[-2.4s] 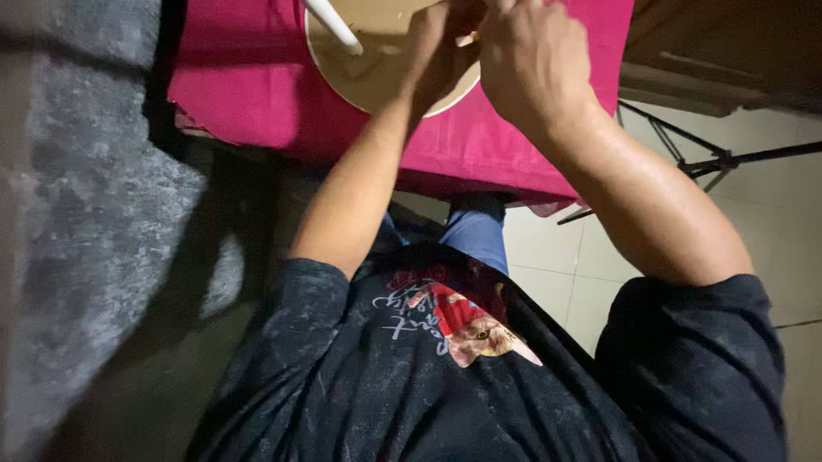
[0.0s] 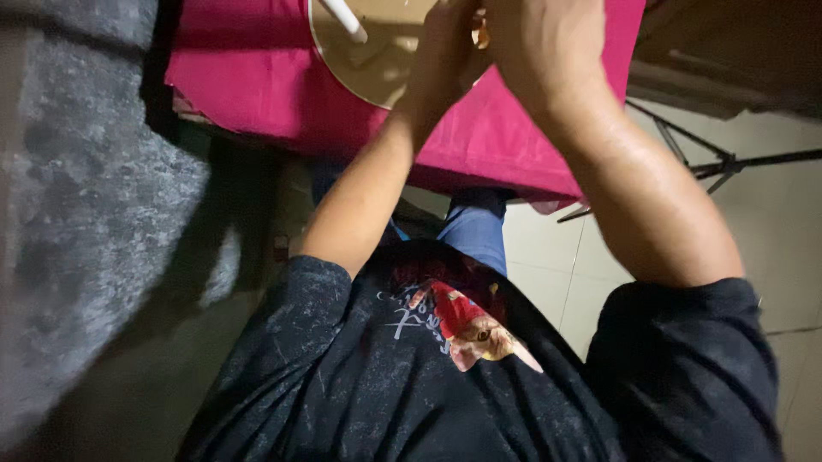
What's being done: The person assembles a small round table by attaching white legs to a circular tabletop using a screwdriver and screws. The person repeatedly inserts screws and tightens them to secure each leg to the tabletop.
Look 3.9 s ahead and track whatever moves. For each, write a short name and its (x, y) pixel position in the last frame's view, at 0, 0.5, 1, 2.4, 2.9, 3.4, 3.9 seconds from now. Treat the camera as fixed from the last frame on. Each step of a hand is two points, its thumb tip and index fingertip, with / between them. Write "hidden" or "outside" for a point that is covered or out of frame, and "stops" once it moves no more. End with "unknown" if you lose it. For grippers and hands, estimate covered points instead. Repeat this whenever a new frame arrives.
orange-handled screwdriver: (483, 33) (487, 31) (492, 28) (494, 45) (490, 38) (485, 32) (488, 17)
left hand: (507, 30)/(502, 10) (503, 21)/outside (503, 32)/(506, 2) (472, 52)/(487, 23) (495, 31)/(492, 8) (510, 33)/outside (505, 29)/(501, 3)
right hand: (505, 7)/(508, 4) (515, 12)/(513, 8) (502, 18)/outside (503, 33)/outside (487, 5)/outside (506, 11)/outside (494, 8)/outside

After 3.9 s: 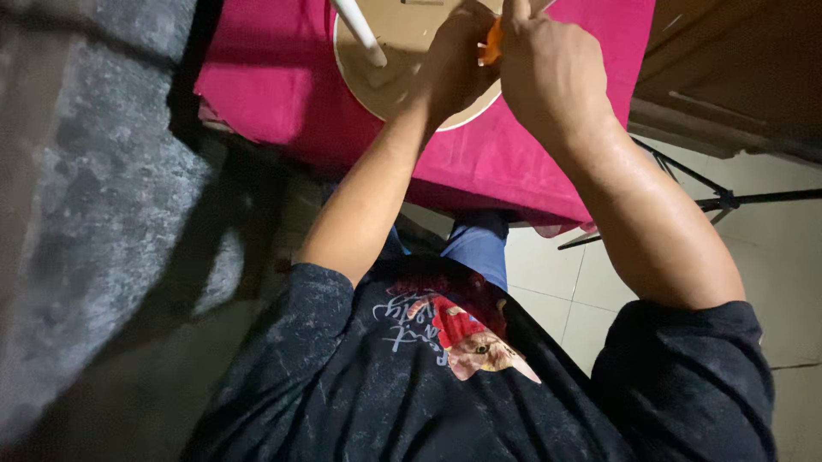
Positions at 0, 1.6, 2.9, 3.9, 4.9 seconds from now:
orange-handled screwdriver: (493, 42) hidden (550, 54) (568, 49) (568, 49)
small round table with white legs: (420, 45) (420, 45) (420, 45) (420, 45) (438, 54)
left hand: (510, 54)/(506, 29) (522, 48)/(516, 19) (478, 83)/(474, 48) (448, 108)/(451, 82) (367, 5)/(367, 36)

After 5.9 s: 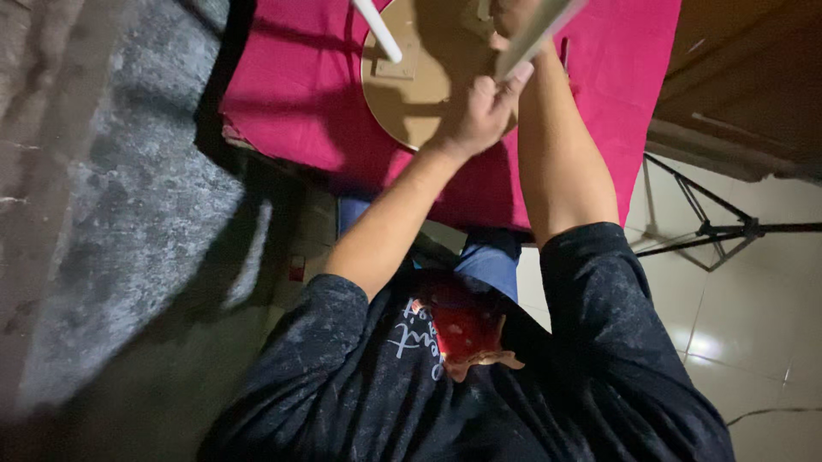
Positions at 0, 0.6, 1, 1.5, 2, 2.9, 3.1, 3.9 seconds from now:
small round table with white legs: (448, 67) (468, 73) (459, 64) (449, 71) (451, 79) (461, 100) stops
small metal screw: hidden hidden hidden hidden hidden (510, 73) (510, 76) (500, 87)
left hand: (526, 74)/(526, 84) (415, 52)/(387, 39) outside (440, 76)/(430, 82) (409, 102)/(431, 88) (502, 70)/(505, 64) (500, 74)/(503, 69) (495, 90)/(498, 82)
right hand: outside (531, 113)/(537, 95) (512, 74)/(520, 63) unknown

